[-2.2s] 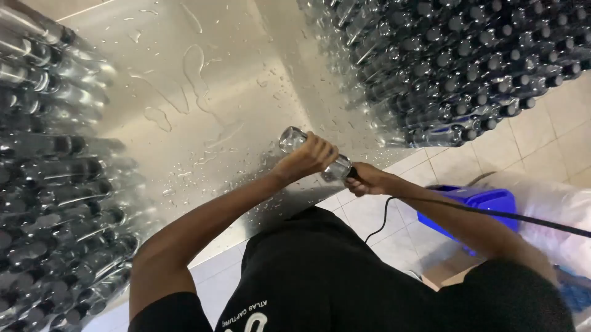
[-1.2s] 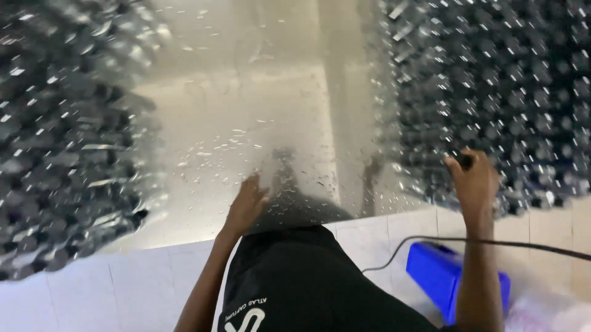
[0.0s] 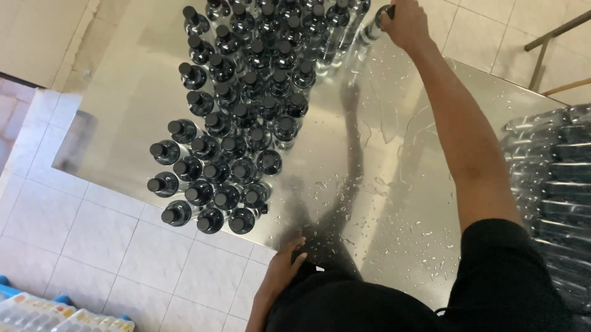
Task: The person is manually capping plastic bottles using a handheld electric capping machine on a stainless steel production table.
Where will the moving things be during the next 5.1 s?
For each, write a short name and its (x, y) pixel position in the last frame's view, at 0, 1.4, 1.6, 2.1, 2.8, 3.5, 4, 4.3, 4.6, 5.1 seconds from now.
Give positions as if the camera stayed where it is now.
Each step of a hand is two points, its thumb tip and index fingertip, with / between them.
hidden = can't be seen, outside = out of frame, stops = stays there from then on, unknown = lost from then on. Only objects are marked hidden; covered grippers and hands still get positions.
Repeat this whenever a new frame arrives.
clear plastic bottle with black cap: (371, 31) (396, 225) (401, 228) (407, 232) (393, 266) (416, 284) (458, 291) (503, 315) (553, 324) outside
left hand: (305, 254)/(304, 239) (410, 235)/(403, 227) (416, 240)/(408, 231) (413, 258)/(406, 236) (397, 294)/(396, 256) (416, 304)/(419, 293) (459, 283)/(468, 286) (471, 316)/(505, 297) (462, 293)/(471, 260) (400, 268)/(403, 247)
right hand: (385, 14)/(394, 10) (450, 256)/(442, 255) (454, 256)/(447, 250) (457, 256)/(452, 241) (434, 268)/(440, 260) (472, 279)/(470, 296) (488, 313)/outside outside outside outside

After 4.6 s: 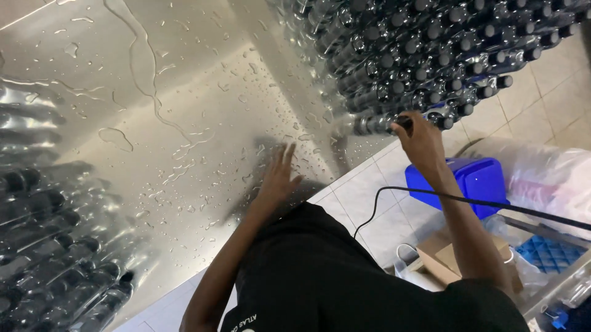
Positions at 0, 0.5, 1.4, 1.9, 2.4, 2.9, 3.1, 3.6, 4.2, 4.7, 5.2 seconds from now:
clear plastic bottle with black cap: (380, 124) (413, 129) stops
clear plastic bottle with black cap: hidden hidden outside (50, 171) (195, 186) (214, 180) (214, 184) (206, 225) (207, 218) (192, 226) (215, 228)
left hand: (308, 174)/(294, 140) (258, 203)/(246, 185) (181, 271)/(175, 257) (142, 247)/(102, 233) (205, 185)/(207, 179) (225, 176)/(222, 168) (228, 184)/(223, 173) (225, 240)/(219, 215) (217, 234)/(208, 215) (205, 235)/(205, 218) (223, 252)/(220, 226)
right hand: (389, 126)/(400, 118) (394, 123)/(421, 94) outside (36, 162)/(31, 148) (185, 153)/(199, 131) (267, 166)/(271, 161) (243, 163)/(246, 148) (220, 189)/(211, 177) (232, 154)/(260, 158) (210, 196)/(215, 170) (229, 183)/(254, 188)

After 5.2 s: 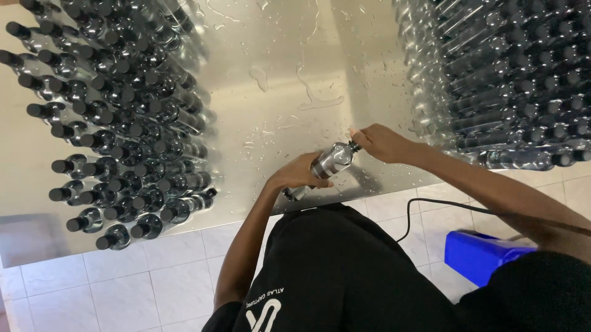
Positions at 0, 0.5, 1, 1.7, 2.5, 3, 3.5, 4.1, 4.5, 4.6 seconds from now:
clear plastic bottle with black cap: (325, 167) (358, 178) (421, 157) (500, 163) (488, 167) hidden hidden hidden hidden hidden
left hand: (334, 184)/(333, 165) (358, 195)/(362, 185) (434, 153)/(440, 154) (415, 171)/(424, 139) (365, 182)/(362, 156) (330, 182)/(323, 160) (279, 195)/(266, 179) (239, 213)/(228, 209) (217, 213)/(190, 220) (217, 215)/(191, 220)
right hand: (354, 133)/(366, 150) (401, 157)/(400, 157) (437, 184)/(450, 192) (511, 170)/(524, 170) (464, 169)/(511, 168) (458, 176)/(481, 186) (235, 136)/(229, 127) (180, 217)/(177, 199) (203, 196)/(200, 185) (220, 186)/(221, 182)

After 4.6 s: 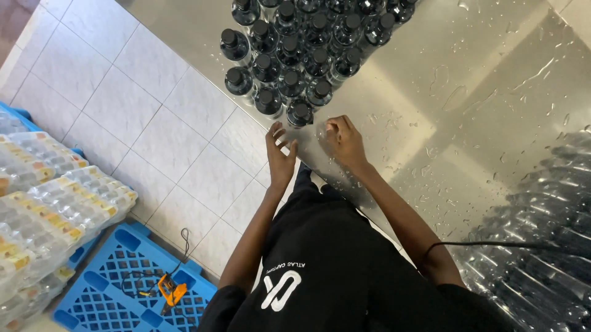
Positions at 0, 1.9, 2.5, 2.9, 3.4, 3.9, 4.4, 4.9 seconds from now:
clear plastic bottle with black cap: hidden hidden (367, 145) (388, 155) (393, 158) (419, 190) (408, 191) (411, 209)
left hand: (297, 141)/(276, 123) (322, 94)/(307, 78) (384, 150)/(375, 143) (405, 164)/(398, 156) (410, 172)/(403, 160) (411, 212)/(415, 185) (390, 201)/(413, 186) (396, 220)/(412, 205)
right hand: (327, 125)/(328, 121) (558, 247)/(556, 231) (437, 212)/(434, 202) (430, 222)/(427, 214) (425, 213)/(422, 204) (447, 204)/(451, 181) (455, 212)/(443, 250) (453, 228)/(438, 263)

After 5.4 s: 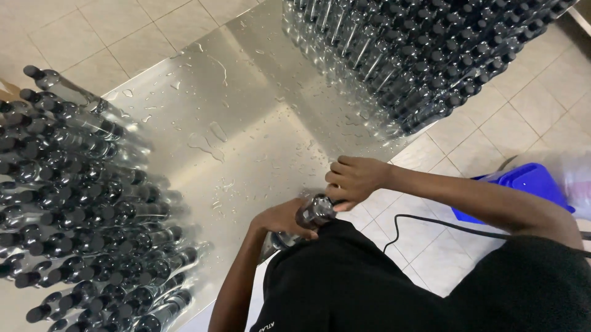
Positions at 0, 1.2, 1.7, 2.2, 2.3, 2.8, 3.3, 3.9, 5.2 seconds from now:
clear plastic bottle with black cap: hidden hidden hidden hidden hidden (141, 251) (187, 235) (263, 195) (286, 203)
left hand: (322, 234)/(319, 223) (285, 123)/(253, 112) (288, 205)/(266, 210) (285, 210)/(269, 207) (281, 214)/(261, 206) (258, 254)/(234, 252) (233, 233)/(191, 246) (272, 187)/(271, 188) (300, 208)/(294, 196)

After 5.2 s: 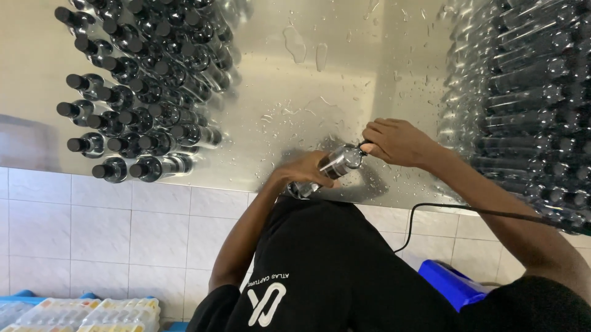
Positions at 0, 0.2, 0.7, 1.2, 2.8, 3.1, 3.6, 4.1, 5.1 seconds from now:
clear plastic bottle with black cap: (328, 170) (336, 164) (347, 169) (340, 185) (380, 132) (460, 43) (487, 1) outside hidden
left hand: (338, 186)/(340, 170) (344, 182)/(340, 161) (360, 184)/(355, 169) (349, 201)/(346, 196) (376, 136)/(386, 126) (434, 83)/(434, 37) (341, 152)/(335, 131) (344, 149)/(336, 128) (276, 167)/(266, 152)
right hand: (361, 145)/(370, 140) (372, 136)/(381, 152) (388, 158)/(397, 161) (374, 172)/(378, 158) (419, 128)/(411, 142) (482, 19)/(483, 30) unknown

